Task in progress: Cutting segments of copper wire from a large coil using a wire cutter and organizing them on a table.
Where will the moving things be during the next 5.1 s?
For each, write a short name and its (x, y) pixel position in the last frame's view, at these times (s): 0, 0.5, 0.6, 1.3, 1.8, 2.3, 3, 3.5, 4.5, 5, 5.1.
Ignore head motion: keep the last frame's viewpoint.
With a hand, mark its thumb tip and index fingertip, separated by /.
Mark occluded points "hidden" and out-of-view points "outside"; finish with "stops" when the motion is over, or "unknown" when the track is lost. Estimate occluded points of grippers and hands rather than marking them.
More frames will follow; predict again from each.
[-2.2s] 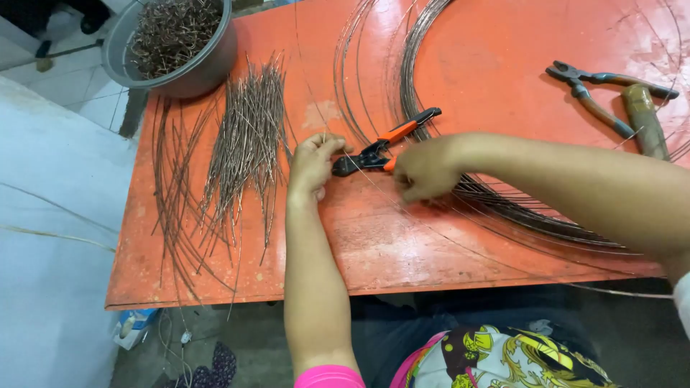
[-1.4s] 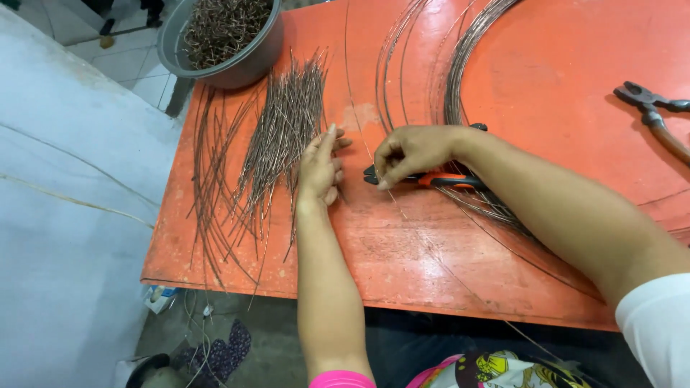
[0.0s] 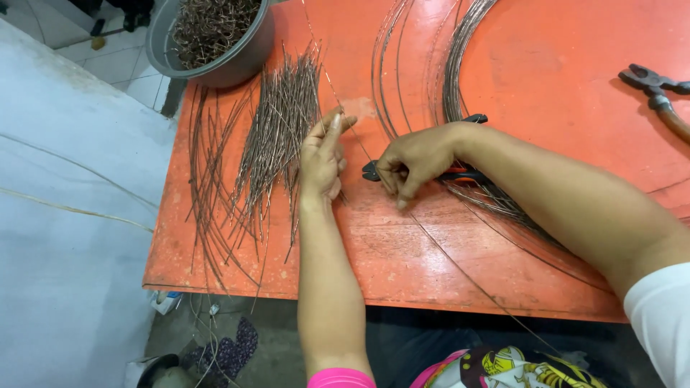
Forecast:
orange and black wire cutter: (447, 172) (447, 172) (447, 172) (447, 172) (447, 172) (447, 172) (447, 172) (387, 181) (373, 184) (367, 192) (365, 192)
long copper wire strand: (426, 232) (408, 221) (409, 221) (412, 230) (416, 234) (417, 238) (422, 251) (406, 252) (408, 259) stops
short straight copper wire piece: hidden hidden hidden hidden hidden (341, 119) (331, 137) (327, 140) (331, 146) stops
left hand: (339, 117)/(345, 111) (367, 140)/(367, 128) (354, 129)/(357, 113) (354, 143)/(352, 123) (355, 125)/(356, 120) (338, 117)/(339, 106) (311, 116)/(329, 112) (311, 116)/(329, 115) (317, 117)/(332, 117) stops
right hand: (401, 212)/(395, 196) (377, 189)/(388, 182) (386, 210)/(398, 197) (383, 194)/(389, 193) (381, 215)/(401, 203) (379, 209)/(401, 200) (390, 236)/(409, 217) (451, 196)/(435, 135) (446, 163)/(425, 152) (434, 174)/(439, 168) (436, 170)/(440, 167)

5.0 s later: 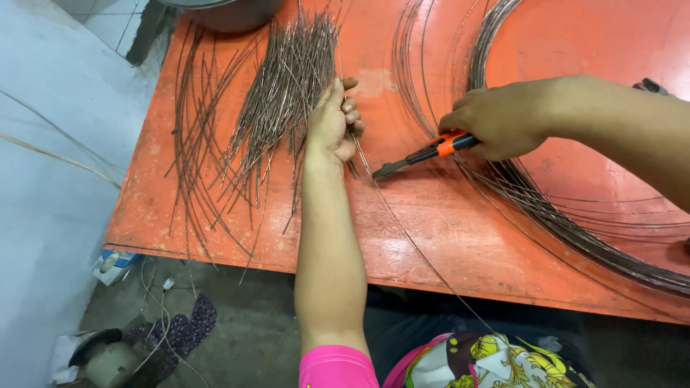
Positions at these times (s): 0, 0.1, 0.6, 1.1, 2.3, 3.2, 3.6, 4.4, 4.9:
orange and black wire cutter: (433, 151) (431, 151) (425, 152) (427, 148) (427, 66) (434, 84) (447, 129) (458, 128) (454, 98)
long copper wire strand: (412, 241) (412, 242) (412, 243) (415, 241) (421, 247) (428, 268) (464, 261) (479, 257) (493, 241)
short straight copper wire piece: (345, 113) (346, 114) (346, 115) (344, 109) (373, 149) (354, 145) (331, 108) (353, 90) (329, 63)
left hand: (337, 79)/(355, 82) (338, 79)/(355, 81) (336, 80)/(353, 80) (335, 74)/(352, 73) (368, 129)/(385, 128) (349, 126)/(365, 129) (322, 80)/(338, 82) (349, 59)/(365, 62) (315, 33)/(337, 34)
right hand: (462, 154)/(465, 150) (465, 150)/(466, 148) (459, 156)/(454, 145) (461, 153)/(466, 149) (443, 91)/(466, 83) (438, 113)/(468, 100) (468, 143)/(472, 138) (481, 141)/(489, 131) (485, 113)/(494, 100)

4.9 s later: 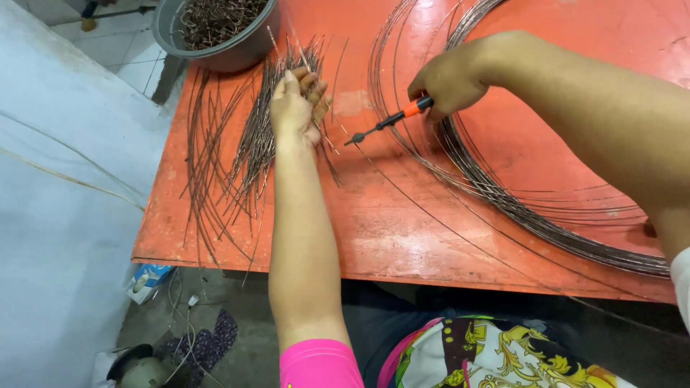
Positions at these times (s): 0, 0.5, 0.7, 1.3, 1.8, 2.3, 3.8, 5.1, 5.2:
orange and black wire cutter: (401, 114) (364, 77) (368, 90) (376, 108) (384, 119) (406, 135) (394, 109) (388, 102) (394, 110)
long copper wire strand: (453, 235) (443, 253) (434, 258) (404, 256) (449, 252) (463, 245) (469, 234) (469, 249) (472, 252)
short straight copper wire piece: (303, 94) (343, 162) (344, 167) (346, 174) (313, 151) (317, 121) (313, 140) (352, 168) (333, 157)
left hand: (288, 72)/(307, 71) (330, 137)/(345, 132) (335, 147)/(350, 141) (341, 160)/(356, 156) (300, 126)/(314, 126) (305, 97)/(317, 95) (295, 115)/(312, 112) (344, 150)/(355, 150) (321, 144)/(337, 142)
right hand: (432, 124)/(440, 112) (385, 94)/(402, 85) (388, 107)/(403, 99) (396, 128)/(416, 111) (403, 132)/(421, 122) (432, 141)/(441, 135) (421, 117)/(433, 108) (404, 119)/(428, 105) (411, 125)/(435, 111)

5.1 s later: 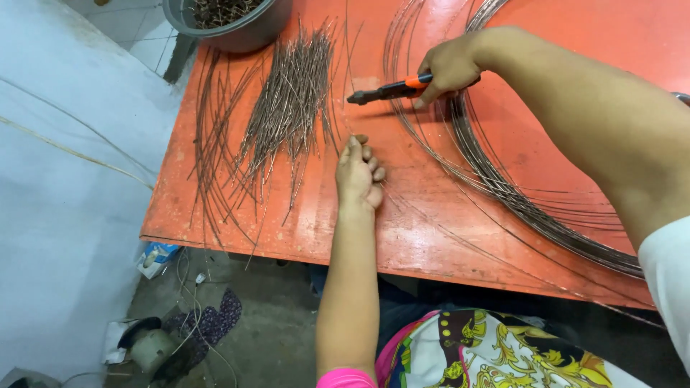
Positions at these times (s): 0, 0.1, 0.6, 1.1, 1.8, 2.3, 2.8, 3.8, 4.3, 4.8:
orange and black wire cutter: (401, 89) (406, 98) (408, 124) (413, 133) (417, 135) (415, 138) (417, 92) (407, 94) (409, 97) (405, 109)
long copper wire strand: (474, 246) (477, 249) (485, 244) (481, 248) (485, 254) (486, 257) (483, 213) (487, 218) (502, 237) (526, 249)
short straight copper wire piece: (360, 156) (341, 145) (322, 120) (327, 118) (332, 116) (337, 113) (334, 129) (395, 157) (401, 159) (418, 154)
left hand: (353, 138)/(365, 139) (331, 130)/(347, 130) (308, 96)/(320, 93) (315, 94)/(329, 91) (322, 90)/(336, 87) (329, 84)/(342, 82) (320, 105)/(337, 101) (389, 142)/(404, 143) (390, 142)/(402, 147) (410, 137)/(423, 136)
right hand: (417, 109)/(443, 95) (424, 115)/(450, 102) (438, 132)/(444, 125) (438, 144)/(447, 135) (444, 145)/(451, 139) (445, 145)/(449, 140) (446, 103)/(460, 91) (430, 113)/(447, 97) (418, 112)/(436, 93) (426, 124)/(436, 112)

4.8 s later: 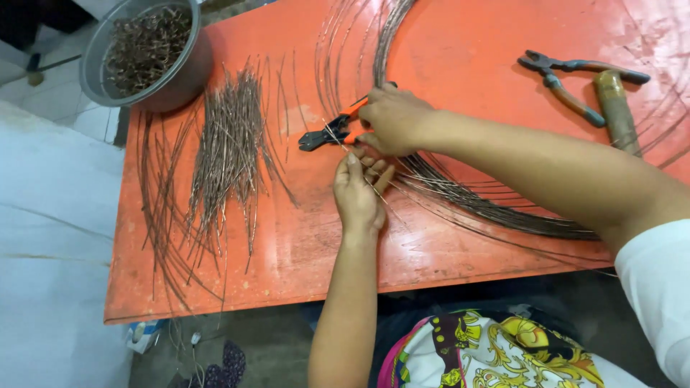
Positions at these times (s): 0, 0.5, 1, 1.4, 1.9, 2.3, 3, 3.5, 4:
long copper wire strand: (480, 239) (516, 260) (522, 264) (542, 253) (506, 233) (448, 229) (408, 232) (398, 231) (400, 229)
short straight copper wire piece: (361, 170) (383, 179) (381, 188) (386, 209) (379, 204) (298, 190) (286, 163) (286, 156) (284, 154)
left hand: (349, 156)/(361, 152) (369, 158)/(380, 155) (366, 168)/(377, 166) (384, 182)/(394, 179) (375, 179)/(385, 179) (284, 169)/(293, 163) (271, 144)/(282, 137) (269, 137)/(278, 127) (266, 138)/(274, 127)
right hand: (361, 140)/(368, 126) (434, 193)/(425, 169) (418, 204)/(411, 176) (436, 223)/(436, 228) (438, 196)/(445, 200) (391, 235)/(410, 240) (325, 197)/(340, 202) stops

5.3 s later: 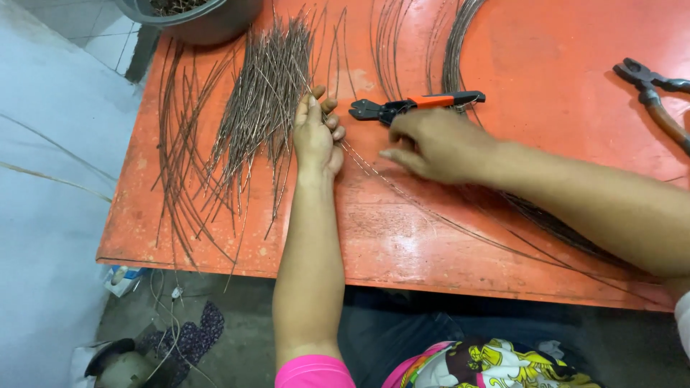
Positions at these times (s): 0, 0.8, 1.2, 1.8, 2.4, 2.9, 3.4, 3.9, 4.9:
orange and black wire cutter: (404, 109) (395, 101) (396, 102) (422, 135) (417, 144) (415, 144) (416, 144) (425, 105) (425, 96)
long copper wire strand: (447, 221) (451, 229) (454, 229) (453, 228) (455, 231) (454, 230) (457, 233) (488, 223) (500, 253)
short straight copper wire piece: (327, 124) (329, 128) (328, 128) (328, 125) (331, 123) (331, 123) (327, 121) (327, 130) (416, 184)
left hand: (310, 99)/(320, 88) (317, 101)/(324, 91) (318, 100)/(325, 89) (317, 98)/(326, 87) (318, 98)/(327, 87) (318, 95)/(327, 86) (313, 94)/(321, 82) (306, 104)/(318, 94) (398, 158)/(412, 151)
right hand: (386, 155)/(392, 143) (420, 116)/(445, 107) (426, 107)/(410, 88) (463, 126)/(453, 122) (454, 135)/(446, 133) (453, 136)/(459, 133) (455, 137)/(460, 133) (467, 100)/(465, 96) (460, 115)/(472, 100)

